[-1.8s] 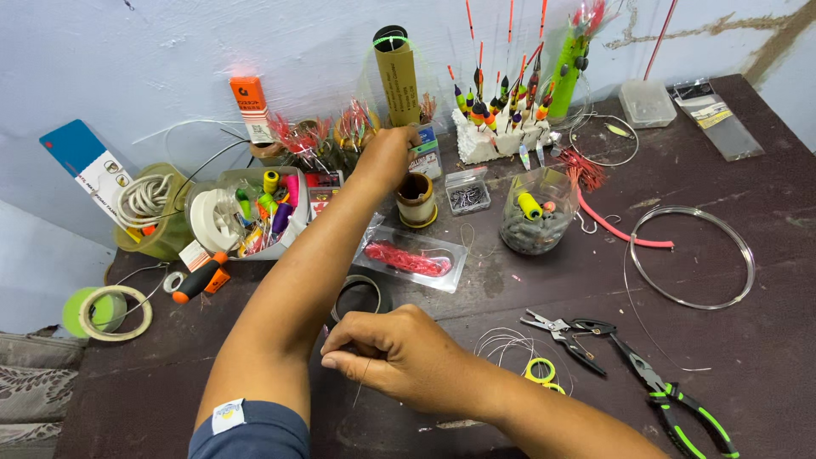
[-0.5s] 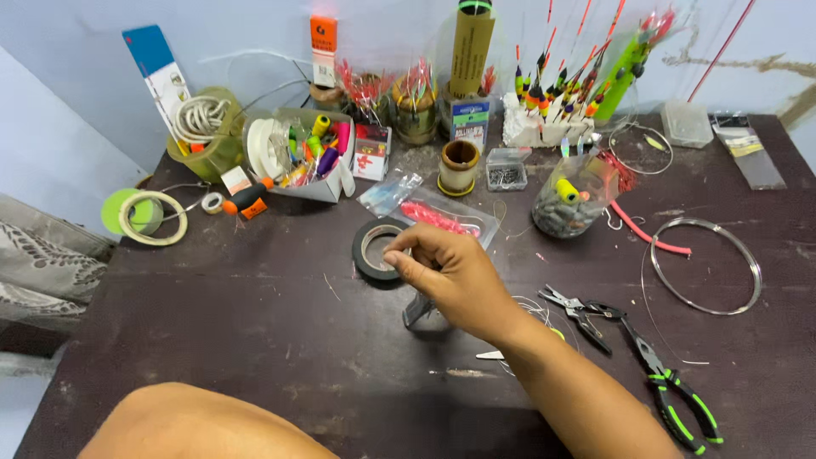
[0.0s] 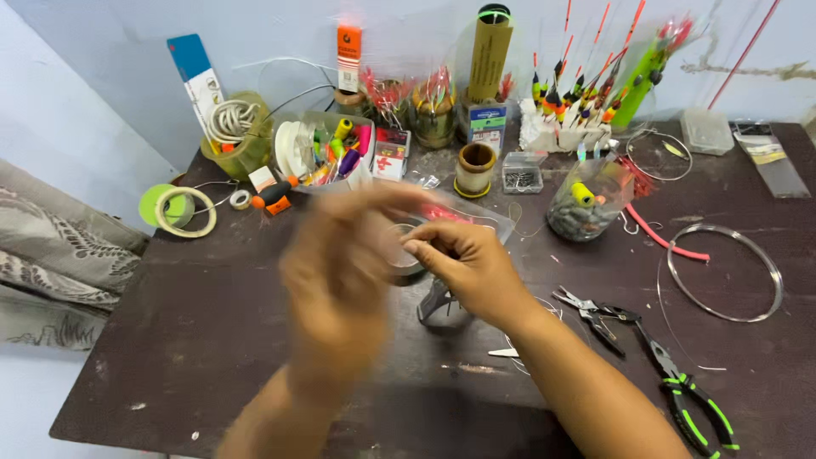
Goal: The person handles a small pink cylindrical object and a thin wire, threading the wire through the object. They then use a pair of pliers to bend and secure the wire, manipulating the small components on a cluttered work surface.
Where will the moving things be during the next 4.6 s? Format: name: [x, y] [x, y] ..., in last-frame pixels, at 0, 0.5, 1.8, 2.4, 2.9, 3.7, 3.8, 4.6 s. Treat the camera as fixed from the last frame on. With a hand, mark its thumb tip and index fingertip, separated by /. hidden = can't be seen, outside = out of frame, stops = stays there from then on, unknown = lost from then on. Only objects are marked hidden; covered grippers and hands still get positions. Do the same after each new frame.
wire fishing lure with dark weight and red tassel: hidden [446, 294] [450, 255] [460, 264] [465, 270] [472, 281] [473, 281] [481, 290]
left hand: [338, 190]/[366, 190] [409, 239]/[417, 244] [445, 220]/[449, 223] [450, 217]/[452, 226] [455, 221]/[455, 232] [474, 221]/[476, 228] [471, 221]/[475, 228] [443, 193]/[456, 219]
right hand: [407, 245]/[399, 242] [403, 243]/[392, 230] [452, 211]/[444, 215] [463, 235]/[443, 221] [471, 231]/[446, 223] [464, 250]/[465, 238] [466, 247]/[467, 239] [465, 243]/[466, 242]

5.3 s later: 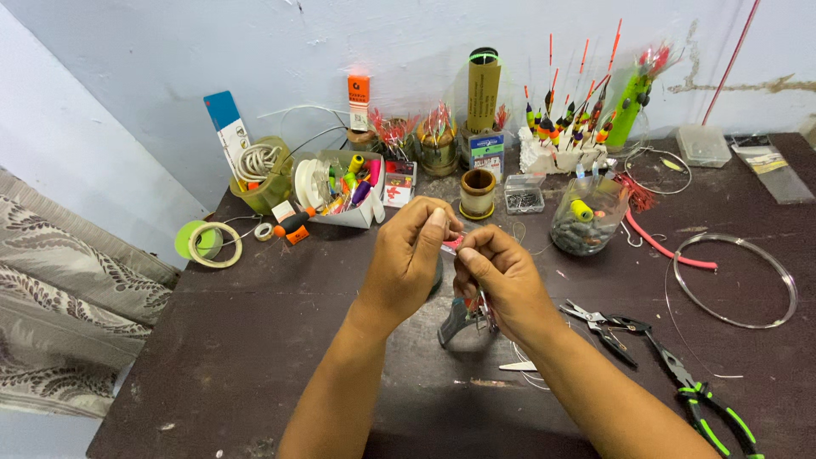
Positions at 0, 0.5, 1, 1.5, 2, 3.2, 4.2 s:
left hand: [438, 209]/[447, 240] [438, 209]/[445, 244] [452, 224]/[455, 250] [467, 238]/[458, 261] stops
right hand: [461, 253]/[461, 255] [462, 254]/[462, 255] [467, 253]/[464, 253] [472, 255]/[468, 234] [476, 253]/[469, 231] [465, 253]/[462, 234] [475, 254]/[465, 238]

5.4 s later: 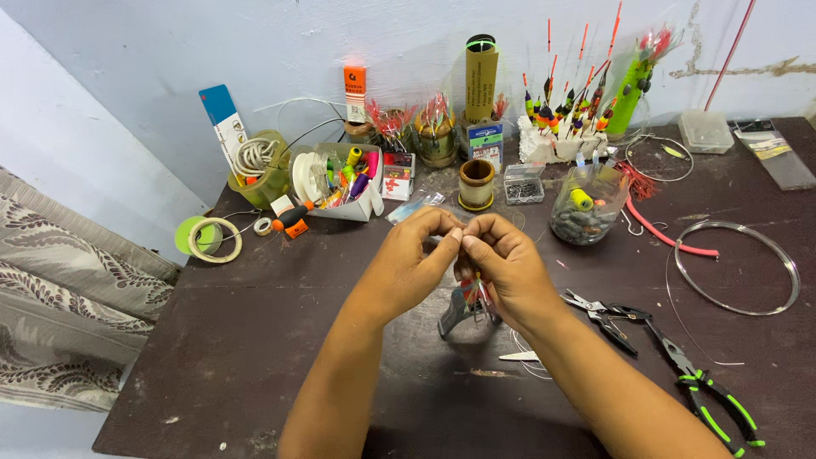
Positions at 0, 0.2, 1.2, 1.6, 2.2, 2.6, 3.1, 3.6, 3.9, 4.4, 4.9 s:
wire fishing lure with dark weight and red tassel: [474, 280] [475, 281] [472, 278] [469, 261] [463, 261] [462, 270] [471, 275] [468, 272] [471, 275] [479, 278] [489, 282]
left hand: [460, 231]/[455, 248] [461, 234]/[459, 247] [460, 227]/[458, 235] [460, 221]/[455, 229] [455, 223]/[452, 231] [463, 225]/[459, 234] [470, 234]/[466, 244] [462, 228]/[456, 240] [463, 231]/[458, 243] [472, 236]/[468, 245] [477, 240]/[475, 247]
right hand: [461, 242]/[463, 239] [463, 242]/[464, 241] [464, 238]/[466, 234] [482, 241]/[471, 230] [468, 249]/[461, 243] [470, 252]/[460, 246] [485, 258]/[464, 248] [439, 305]/[459, 246] [454, 318]/[459, 262] [468, 303]/[483, 246] [480, 277]/[496, 278]

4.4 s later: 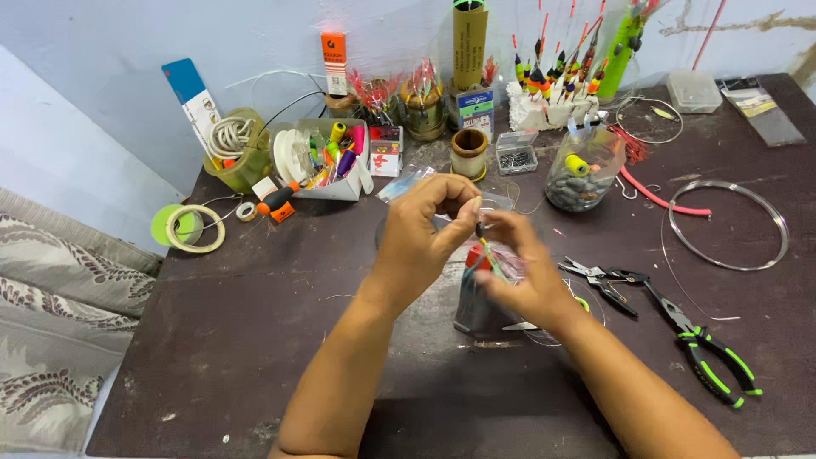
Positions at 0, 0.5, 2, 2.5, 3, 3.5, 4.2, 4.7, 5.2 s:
right hand: [473, 275]/[485, 215] [484, 247]/[501, 247] [500, 205]/[482, 199] [499, 207]/[495, 205] [501, 201]/[495, 206] [507, 204]/[491, 207] [515, 210]/[498, 186] [502, 205]/[479, 208] [503, 205]/[479, 213]

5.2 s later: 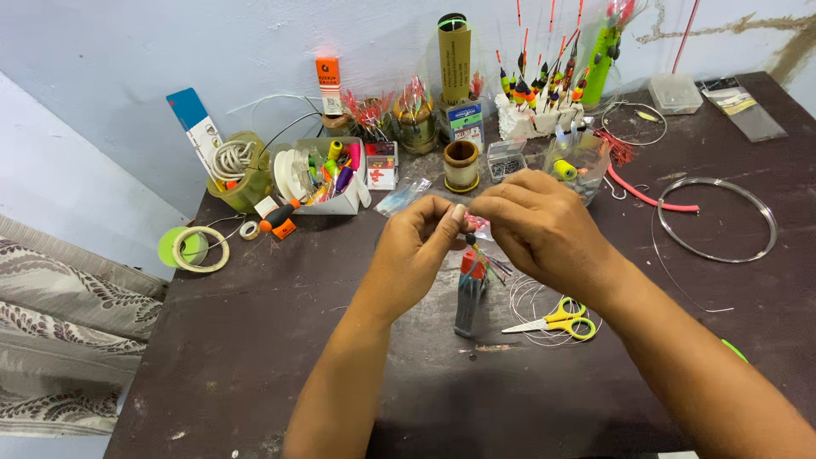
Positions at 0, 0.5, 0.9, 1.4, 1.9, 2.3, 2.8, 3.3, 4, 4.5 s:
wire fishing lure with dark weight and red tassel: [479, 254] [472, 237] [473, 235] [476, 234] [478, 238] [495, 245] stops
left hand: [466, 209]/[472, 225] [467, 207]/[472, 227] [461, 205]/[464, 226] [464, 209]/[463, 226] [456, 211]/[452, 227] [459, 214]/[455, 231] stops
right hand: [491, 208]/[469, 217] [468, 222]/[474, 208] [466, 225]/[474, 209] [464, 228]/[471, 203] [459, 229]/[463, 212] [460, 232]/[465, 217] stops

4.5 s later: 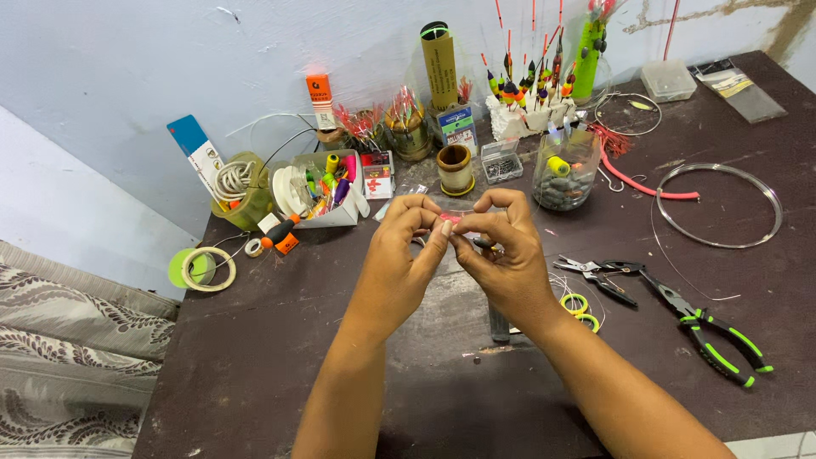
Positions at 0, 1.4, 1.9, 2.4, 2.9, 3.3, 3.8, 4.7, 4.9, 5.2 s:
grey spring clamp with orange tips: [498, 323] [498, 323] [498, 323] [498, 323] [498, 323] [498, 323] [498, 323] [498, 323] [468, 317] [469, 312]
wire fishing lure with dark weight and red tassel: [485, 247] [473, 235] [478, 242] [477, 252] [474, 253] [476, 251] [480, 250] [457, 264] stops
left hand: [449, 224]/[444, 239] [438, 222]/[439, 232] [438, 218]/[439, 229] [446, 222]/[446, 237] [436, 229]/[435, 239] [438, 231]/[431, 244] [444, 235]/[435, 249] [428, 224]/[427, 240] stops
right hand: [451, 238]/[456, 233] [462, 228]/[458, 213] [456, 240]/[453, 235] [453, 247]/[450, 242] [449, 250]/[449, 244] [453, 254]/[446, 245] [446, 252]/[446, 245] [452, 278]/[442, 265] [447, 281]/[440, 270] [441, 291]/[444, 274]

